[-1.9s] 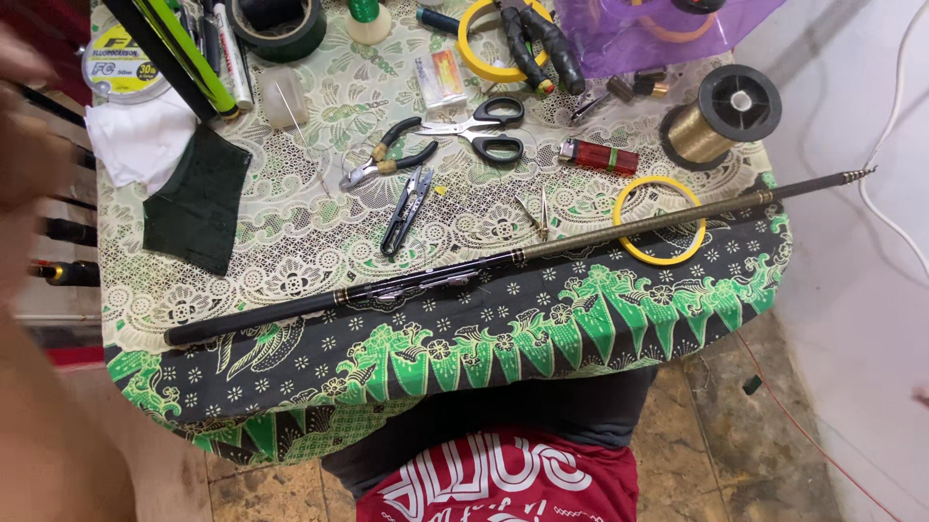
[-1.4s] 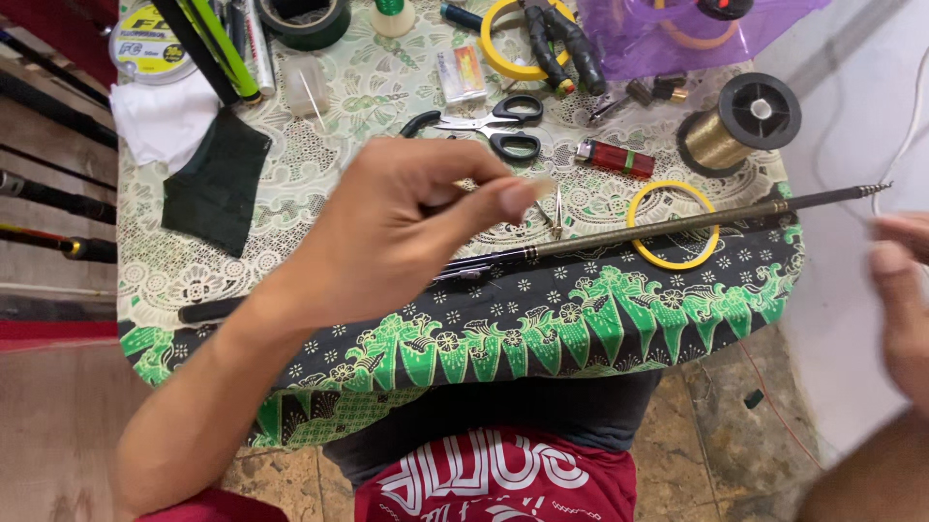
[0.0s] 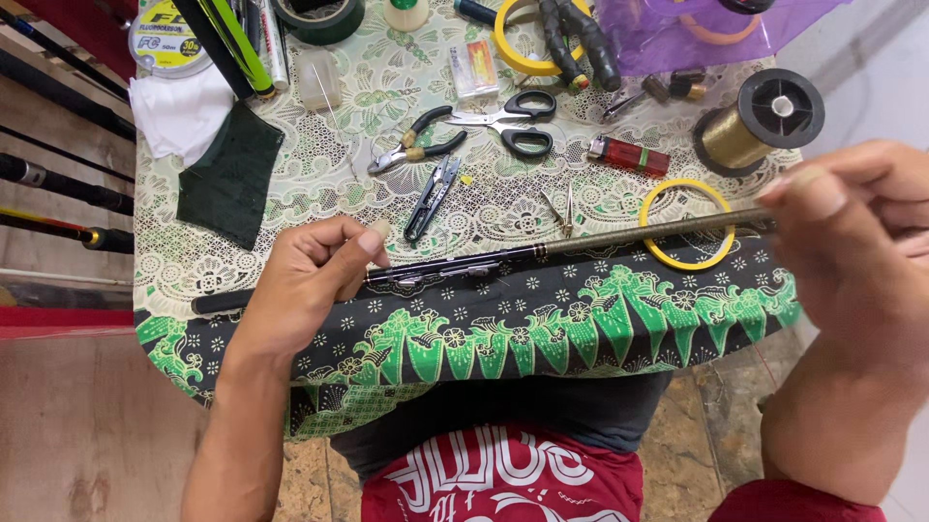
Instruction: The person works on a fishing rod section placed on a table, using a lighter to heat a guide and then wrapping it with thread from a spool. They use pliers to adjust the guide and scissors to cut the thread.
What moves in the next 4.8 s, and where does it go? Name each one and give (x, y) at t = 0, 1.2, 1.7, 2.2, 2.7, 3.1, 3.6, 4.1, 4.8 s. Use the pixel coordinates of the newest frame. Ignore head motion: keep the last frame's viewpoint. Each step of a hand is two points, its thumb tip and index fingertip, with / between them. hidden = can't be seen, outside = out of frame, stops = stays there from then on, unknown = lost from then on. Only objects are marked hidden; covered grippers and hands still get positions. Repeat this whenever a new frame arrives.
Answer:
left hand: (376, 234)/(382, 268) (437, 299)/(452, 313) (128, 248)/(170, 246) (300, 251)/(323, 267) (521, 250)/(529, 271) (546, 258)/(548, 284) (489, 256)/(489, 267) (492, 288)/(474, 249) (496, 280)/(480, 250)
right hand: (819, 182)/(782, 192) (715, 245)/(705, 245) (853, 324)/(829, 319) unknown

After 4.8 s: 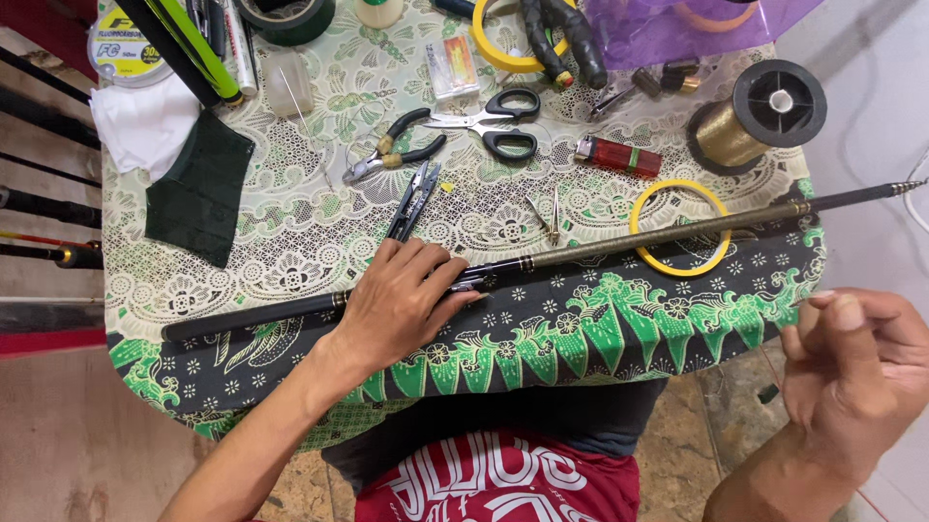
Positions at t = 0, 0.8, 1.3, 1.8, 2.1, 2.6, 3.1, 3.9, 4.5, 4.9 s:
black and olive fishing rod: (528, 262) (447, 260) (413, 274) (386, 195) (417, 175) (406, 141) (423, 134) (402, 135) (398, 137) (382, 125)
left hand: (480, 295)/(462, 263) (396, 334)/(399, 313) (390, 346)/(397, 337) (406, 292)/(403, 284) (433, 274)/(427, 263) (436, 247)/(430, 219) (456, 253)/(411, 203) (443, 252)/(406, 214) (439, 251)/(411, 211) (396, 229)/(415, 207)
right hand: (848, 297)/(825, 304) (889, 236)/(858, 235) (648, 161)/(640, 171) (526, 115)/(519, 119) (484, 154)/(476, 157) (445, 221)/(446, 214) (460, 204)/(464, 200) (444, 229)/(450, 227) (444, 233)/(447, 227) (453, 239)/(470, 186)

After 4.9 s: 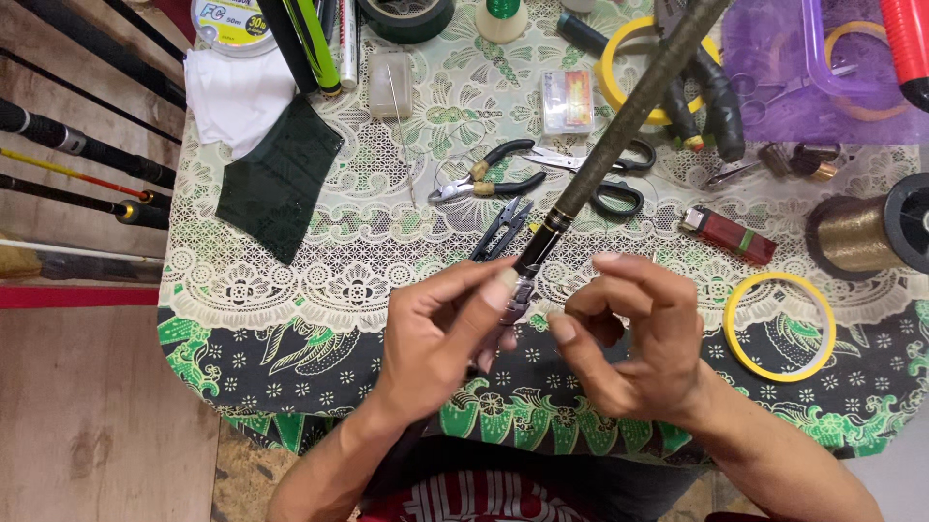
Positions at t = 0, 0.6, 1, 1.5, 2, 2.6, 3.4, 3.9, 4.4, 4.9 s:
black and olive fishing rod: (560, 218) (562, 231) (569, 229) (566, 232) (585, 252) (612, 263) (648, 234) (702, 181) (777, 104) hidden
left hand: (504, 294)/(520, 265) (504, 278)/(525, 300) (509, 276)/(531, 328) (504, 279)/(527, 323) (509, 291)/(541, 321) (533, 310)/(582, 272) (541, 328)/(555, 276) (619, 279)/(625, 253) (662, 221)/(652, 197) (796, 104)/(777, 74)
right hand: (559, 313)/(601, 269) (546, 344)/(575, 216) (541, 349)/(558, 213) (547, 341)/(542, 218) (594, 338)/(539, 253) (588, 336)/(560, 289) (601, 291)/(628, 310) (628, 247)/(631, 233) (677, 202)/(685, 197) outside/(819, 118)

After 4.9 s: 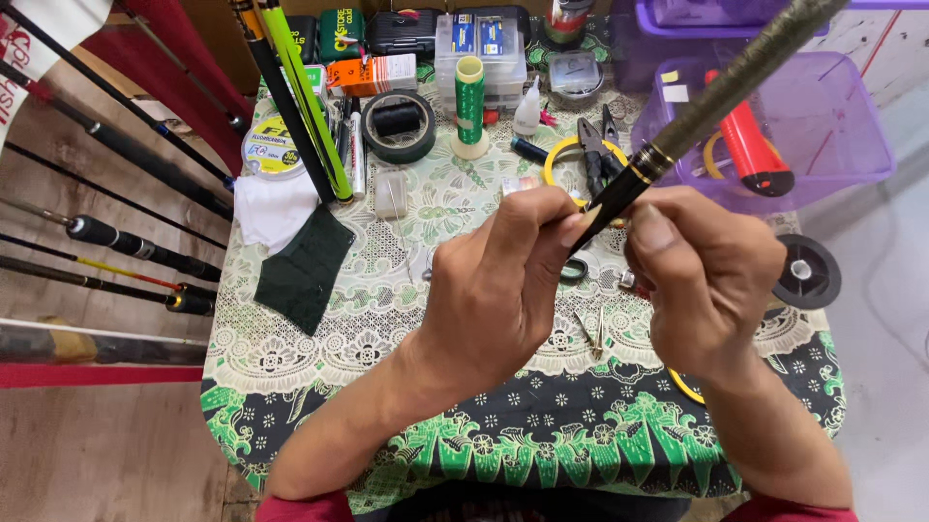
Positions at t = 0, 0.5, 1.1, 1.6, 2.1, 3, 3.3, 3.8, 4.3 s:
black and olive fishing rod: (649, 164) (637, 138) (632, 140) (630, 138) (622, 142) (624, 142) (614, 135) (624, 140) (637, 168)
left hand: (568, 232)/(565, 218) (567, 203)/(563, 189) (553, 195)/(550, 181) (556, 193)/(555, 190) (558, 197)/(550, 188) (556, 195)/(549, 185) (546, 186)/(539, 178) (552, 175)/(542, 190) (567, 174)/(562, 195)
right hand: (651, 211)/(617, 225) (612, 229)/(612, 236) (609, 230)/(611, 234) (603, 238)/(605, 241) (609, 238)/(607, 228) (614, 240)/(603, 236) (601, 238)/(596, 238) (600, 233)/(600, 225) (603, 236)/(634, 183)

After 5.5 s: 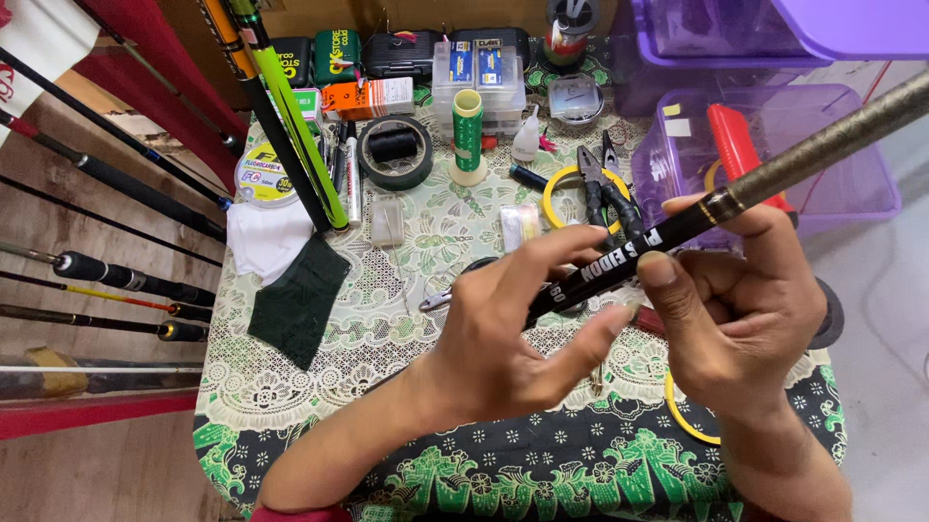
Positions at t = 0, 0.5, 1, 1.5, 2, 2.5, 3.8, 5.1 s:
black and olive fishing rod: (718, 206) (711, 200) (673, 169) (682, 172) (680, 174) (674, 183) (641, 202) (659, 205)
left hand: (620, 319)/(597, 232) (592, 282)/(619, 248) (573, 289)/(574, 232) (590, 296)/(587, 229) (584, 312)/(585, 224) (595, 309)/(602, 229) (583, 295)/(567, 254) (576, 315)/(586, 254)
right hand: (648, 258)/(680, 219) (649, 261)/(678, 198) (673, 273)/(675, 277) (667, 280)/(666, 276) (661, 279)/(658, 279) (653, 282)/(649, 283) (631, 313)/(630, 318) (645, 294)/(640, 295)

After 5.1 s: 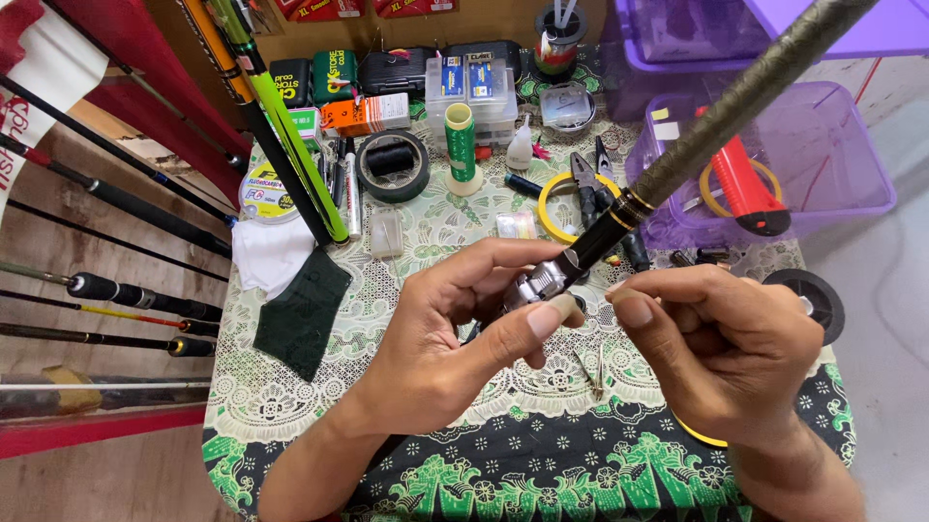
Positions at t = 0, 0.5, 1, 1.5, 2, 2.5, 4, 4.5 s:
black and olive fishing rod: (629, 210) (634, 227) (615, 209) (620, 210) (605, 200) (606, 201) (606, 197) (623, 212)
left hand: (553, 319)/(563, 260) (567, 337)/(574, 272) (572, 324)/(561, 246) (566, 311)/(547, 257) (572, 311)/(562, 245) (560, 316)/(559, 276) (563, 316)/(541, 254) (558, 319)/(553, 274)

